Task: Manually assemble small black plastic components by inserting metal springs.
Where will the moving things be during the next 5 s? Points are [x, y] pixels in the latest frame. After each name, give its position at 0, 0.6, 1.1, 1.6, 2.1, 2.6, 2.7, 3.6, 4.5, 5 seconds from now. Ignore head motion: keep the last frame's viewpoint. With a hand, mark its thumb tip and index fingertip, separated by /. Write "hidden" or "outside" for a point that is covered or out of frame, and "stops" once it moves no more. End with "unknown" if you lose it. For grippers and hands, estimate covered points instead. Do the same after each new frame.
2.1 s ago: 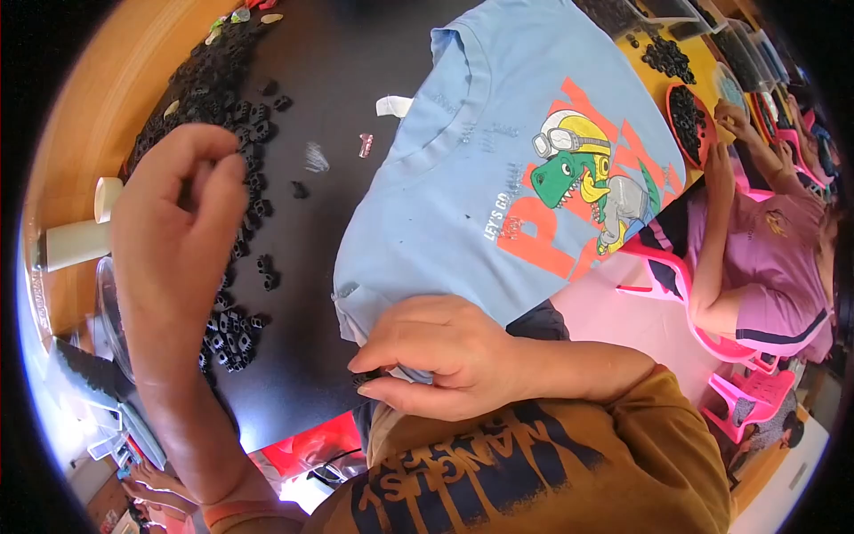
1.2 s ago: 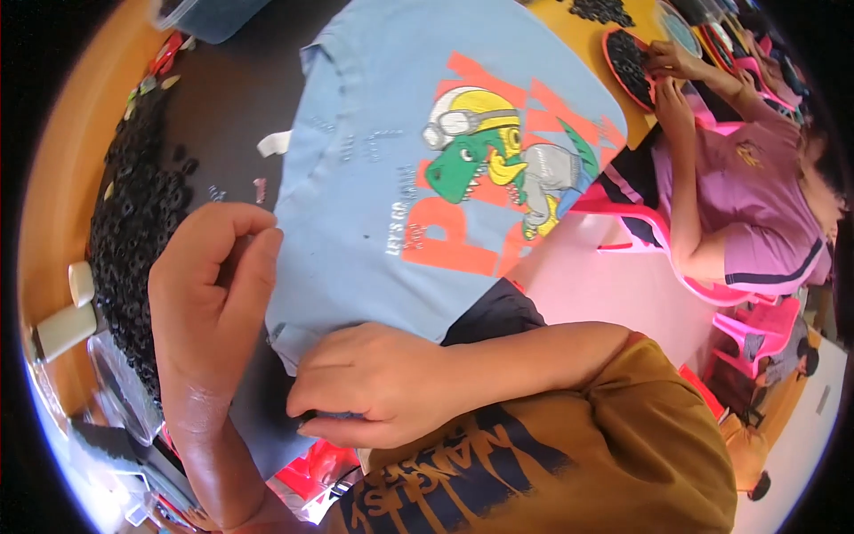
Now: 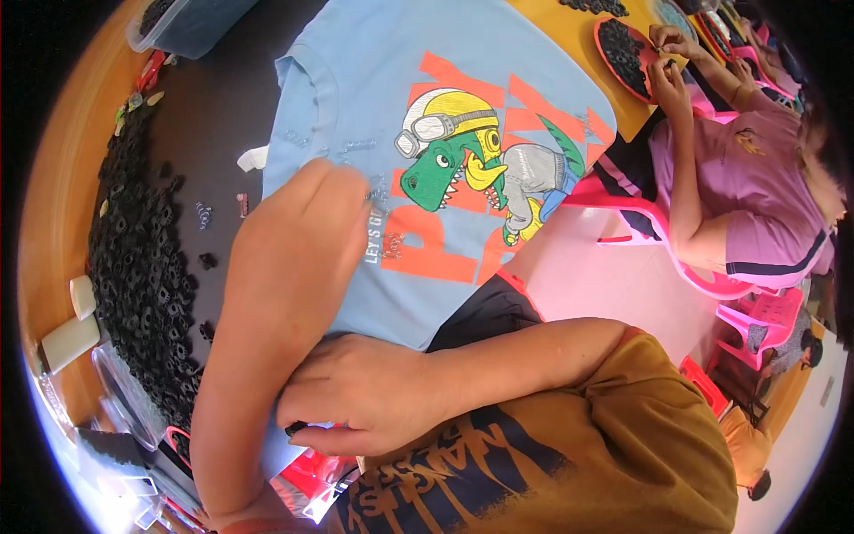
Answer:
black plastic cord-lock housing: [295, 429] [291, 412] [279, 367] [273, 372] [281, 371] [287, 388] [286, 391] [298, 398] [291, 394] [291, 389]
black plastic plunger: hidden hidden [218, 386] [229, 400] [223, 399] [224, 406] [226, 410] hidden hidden hidden
small metal spring: [375, 191] [281, 279] [250, 374] [267, 389] [259, 385] [263, 394] [265, 397] hidden [289, 394] [290, 389]
left hand: [353, 215]/[345, 200] [277, 290]/[261, 286] [246, 386]/[237, 375] [268, 398]/[255, 392] [254, 395]/[244, 384] [254, 398]/[249, 390] [255, 401]/[249, 395] [277, 408]/[274, 391] [226, 399]/[211, 332] [251, 381]/[229, 328]
right hand: [310, 448]/[309, 424] [305, 424]/[285, 409] [288, 369]/[275, 349] [284, 382]/[267, 359] [287, 386]/[274, 359] [294, 407]/[283, 390] [292, 407]/[284, 391] [299, 402]/[291, 390] [300, 404]/[285, 396] [301, 406]/[276, 393]

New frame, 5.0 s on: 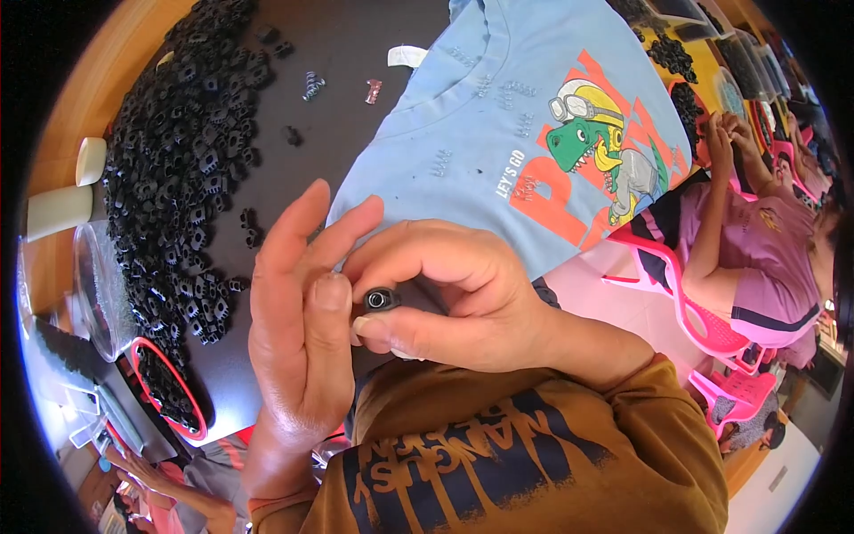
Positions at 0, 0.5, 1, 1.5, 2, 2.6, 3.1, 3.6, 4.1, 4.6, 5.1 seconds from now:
black plastic cord-lock housing: [379, 299] [387, 294] [383, 294] [378, 309] [377, 311] [375, 295] [382, 287] [379, 300] [380, 301] [400, 330] [392, 411]
black plastic plunger: hidden hidden [341, 299] [350, 311] [355, 312] [353, 287] [366, 282] [363, 297] [367, 299] [388, 321] [383, 409]
left hand: [326, 275]/[317, 203] [327, 285]/[331, 271] [319, 307]/[344, 268] [330, 317]/[349, 280] [339, 314]/[350, 280] [334, 305]/[333, 277] [345, 287]/[356, 263] [341, 306]/[352, 279] [338, 305]/[351, 284] [367, 332]/[370, 307] [389, 422]/[378, 390]
right hand: [383, 325]/[359, 299] [387, 322]/[367, 294] [383, 332]/[366, 294] [380, 334]/[373, 309] [382, 332]/[363, 307] [383, 314]/[370, 304] [388, 306]/[390, 312] [390, 328]/[376, 318] [392, 331]/[382, 321] [415, 346]/[393, 346] [408, 424]/[395, 430]

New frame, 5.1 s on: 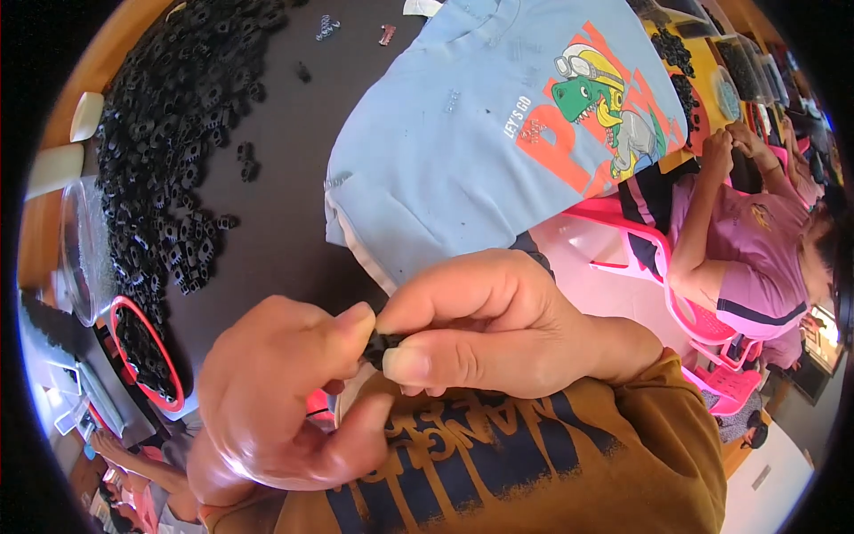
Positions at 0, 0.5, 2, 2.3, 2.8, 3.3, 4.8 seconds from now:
black plastic cord-lock housing: [383, 347] [407, 413] [374, 338] [439, 145] hidden hidden hidden
black plastic plunger: [372, 344] [399, 412] hidden hidden hidden hidden hidden
left hand: [377, 367]/[369, 314] [411, 404]/[387, 402] [397, 341]/[362, 302] [358, 325]/[331, 288] [358, 308]/[344, 286] [357, 307]/[347, 281] [233, 259]/[226, 247]
right hand: [402, 359]/[385, 371] [425, 433]/[411, 432] [382, 350]/[379, 350] [455, 192]/[434, 153] unknown

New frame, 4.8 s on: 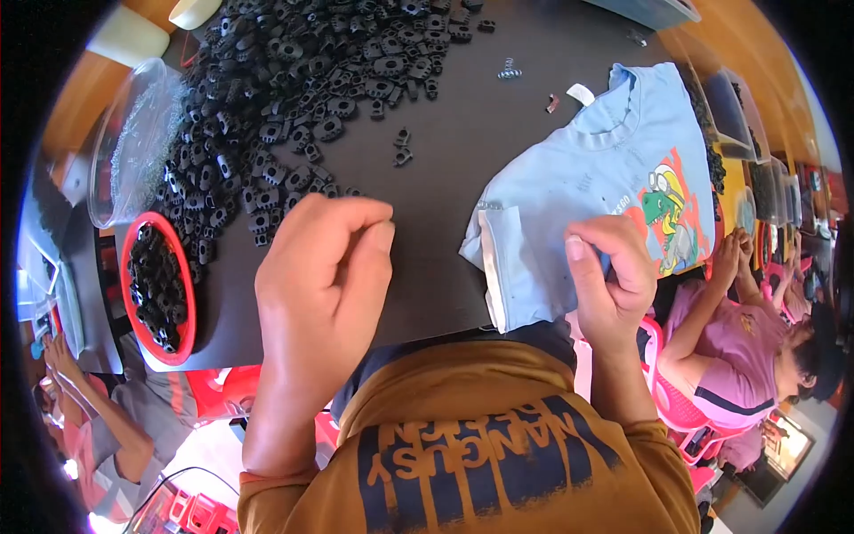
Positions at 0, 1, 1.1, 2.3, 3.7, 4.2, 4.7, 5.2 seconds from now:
black plastic cord-lock housing: hidden [341, 123] [343, 121] [577, 263] [599, 263] [616, 236] [603, 243] [603, 242]
small metal spring: hidden hidden hidden [642, 150] [634, 162] [597, 219] [580, 243] [594, 249]
black plastic plunger: hidden hidden hidden hidden hidden [534, 220] [498, 237] [515, 228]
left hand: [373, 232]/[375, 218] [327, 152]/[323, 134] [328, 145]/[324, 129] [546, 249]/[548, 242] [605, 159]/[607, 154] [554, 215]/[568, 211] [532, 236]/[546, 225] [550, 247]/[542, 234]
right hand: [570, 243]/[575, 231] [566, 255]/[572, 240] [566, 254]/[572, 240] [564, 279]/[595, 220] [578, 282]/[602, 252] [609, 263]/[609, 224] [608, 256]/[582, 229] [621, 247]/[583, 225]

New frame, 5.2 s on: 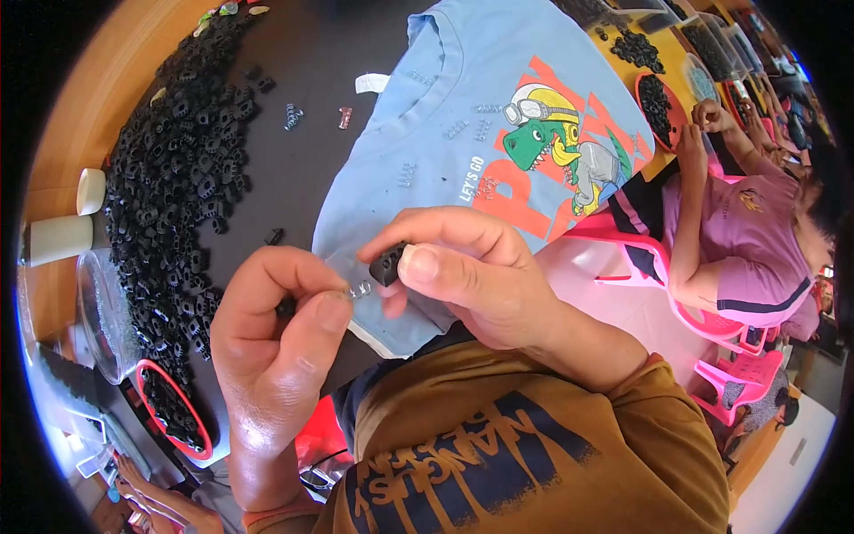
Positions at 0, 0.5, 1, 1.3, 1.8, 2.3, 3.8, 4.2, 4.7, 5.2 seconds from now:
black plastic cord-lock housing: [388, 264] [391, 256] [401, 266] [391, 280] [382, 296] [383, 298] [376, 303] [374, 303] [381, 299] [382, 288]
small metal spring: [359, 290] [368, 273] [373, 272] [373, 281] [366, 286] [366, 287] [373, 302] [370, 302] [373, 298] [373, 289]
black plastic plunger: [286, 308] [292, 299] [294, 295] [295, 303] hidden hidden hidden hidden [313, 266] [320, 265]
left hand: [336, 300]/[329, 289] [346, 277]/[336, 267] [350, 282]/[337, 276] [354, 290]/[339, 285] [349, 295]/[333, 293] [346, 299]/[332, 298] [336, 321]/[333, 282] [261, 290]/[276, 218] [292, 270]/[295, 219] [342, 281]/[348, 234]
right hand: [408, 262]/[366, 255] [406, 263]/[370, 247] [385, 298]/[366, 269] [380, 314]/[364, 280] [377, 324]/[360, 290] [381, 322]/[368, 294] [371, 329]/[369, 307] [368, 328]/[367, 304] [372, 325]/[365, 298] [373, 318]/[362, 287]

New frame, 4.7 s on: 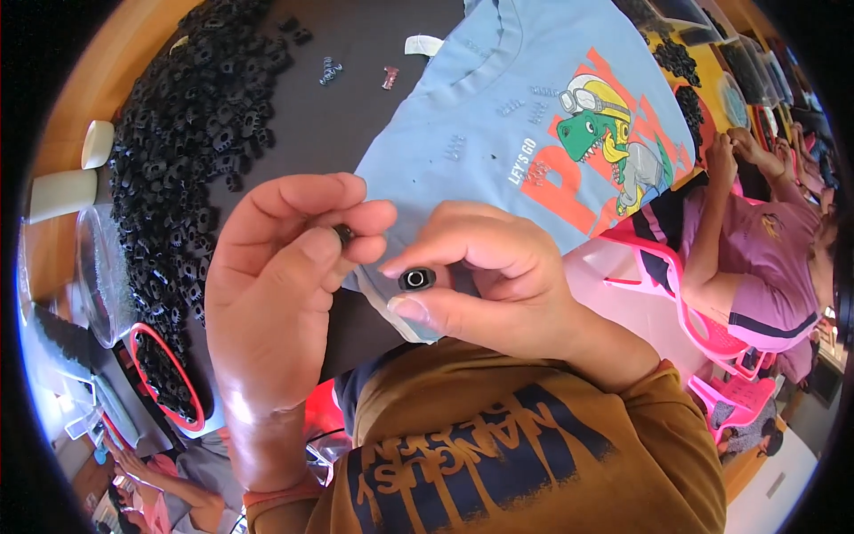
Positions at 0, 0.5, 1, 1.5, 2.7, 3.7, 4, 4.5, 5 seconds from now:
black plastic cord-lock housing: [418, 279] [423, 267] [428, 262] [431, 262] [426, 255] [427, 261] [414, 275] stops
small metal spring: [415, 279] [420, 267] [428, 262] [429, 262] [423, 255] [426, 259] [412, 275] [407, 275] [404, 272]
black plastic plunger: [342, 235] [351, 234] [361, 233] [371, 231] [366, 227] [380, 225] [349, 238] [389, 269] [384, 263]
left hand: [317, 236]/[325, 179] [377, 256]/[395, 201] [364, 246]/[405, 192] [354, 244]/[380, 180] [359, 246]/[350, 147] [357, 240]/[362, 197] [320, 248]/[321, 210] [370, 281]/[378, 247] [370, 278]/[370, 242]
right hand: [404, 308]/[399, 277] [408, 301]/[400, 264] [416, 297]/[402, 263] [417, 297]/[400, 264] [416, 295]/[399, 264] [411, 295]/[406, 269] [399, 305]/[399, 276] [398, 308]/[402, 273] [406, 302]/[402, 276]

